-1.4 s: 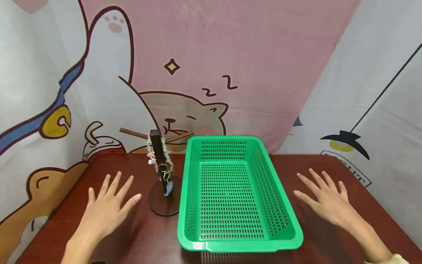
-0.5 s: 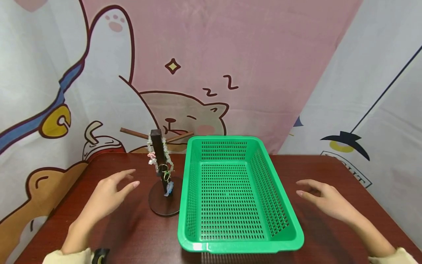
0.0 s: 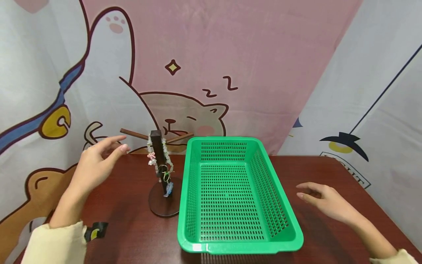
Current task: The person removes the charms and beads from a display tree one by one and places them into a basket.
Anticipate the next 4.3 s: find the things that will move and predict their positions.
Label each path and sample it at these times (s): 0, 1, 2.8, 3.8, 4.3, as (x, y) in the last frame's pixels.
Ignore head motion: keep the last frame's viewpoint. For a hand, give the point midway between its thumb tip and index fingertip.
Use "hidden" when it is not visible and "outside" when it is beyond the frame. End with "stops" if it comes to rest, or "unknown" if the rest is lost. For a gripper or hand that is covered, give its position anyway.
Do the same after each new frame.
left hand: (131, 142) (130, 131) stops
right hand: (301, 191) (288, 170) (192, 172) (172, 171) (169, 175)

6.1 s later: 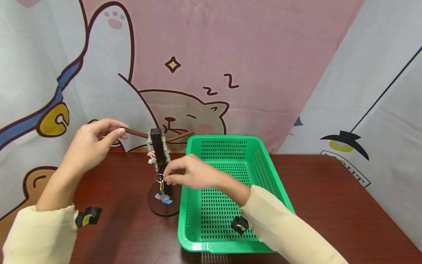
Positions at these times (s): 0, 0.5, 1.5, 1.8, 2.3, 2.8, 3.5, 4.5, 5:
keyring with blue charm: (163, 190) (171, 186) (198, 168) (205, 170) (209, 176) (210, 177) (211, 184) stops
right hand: (169, 182) (178, 178) (204, 161) (211, 162) (215, 169) (218, 173) (217, 165) (204, 166) (192, 165)

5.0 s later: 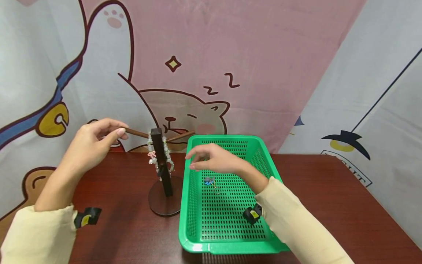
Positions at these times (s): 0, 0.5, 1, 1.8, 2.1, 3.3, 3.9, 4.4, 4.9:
pale bead bracelet with small charms: (167, 150) (167, 150) (167, 150) (167, 151) (167, 150) (171, 148) (178, 146) (181, 145) (184, 144)
right hand: (193, 165) (180, 162) (174, 158) (169, 158) (171, 157) (181, 152) (188, 149) (192, 147) (196, 146)

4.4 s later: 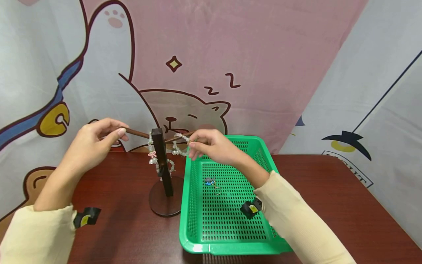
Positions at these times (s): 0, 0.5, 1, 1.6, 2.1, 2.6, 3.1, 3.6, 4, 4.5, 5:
pale bead bracelet with small charms: (181, 145) (184, 144) (187, 142) (191, 141) (192, 140) (193, 140) (200, 145) (204, 150) (207, 160) (209, 173) (210, 182)
right hand: (193, 147) (196, 146) (199, 144) (203, 144) (205, 144) (207, 143) (210, 144) (213, 149) (215, 158) (214, 171) (217, 179)

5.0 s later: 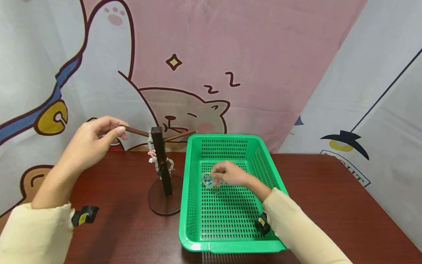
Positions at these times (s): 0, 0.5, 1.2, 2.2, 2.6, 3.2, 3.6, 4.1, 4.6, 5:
clear bead bracelet with silver charm: (170, 164) (170, 164) (170, 164) (170, 164) (170, 164) (170, 164) (170, 164) (175, 170) (176, 173) (175, 174)
left hand: (130, 128) (130, 128) (131, 128) (162, 166) (168, 173) (166, 174) (167, 174) (159, 174) (150, 172) (146, 170)
right hand: (216, 178) (223, 168) (219, 168) (216, 168) (212, 161) (198, 135) (198, 134) (205, 138) (210, 144) (208, 153)

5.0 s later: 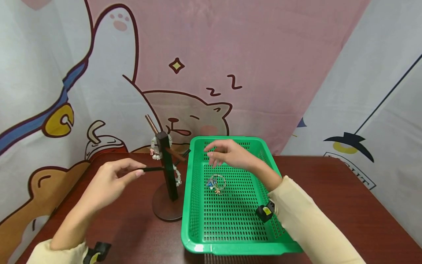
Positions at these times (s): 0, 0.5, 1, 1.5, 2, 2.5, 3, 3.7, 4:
right hand: (211, 154) (200, 167) (191, 172) (184, 175) (182, 176) (181, 178) (182, 177) (184, 172) (185, 165)

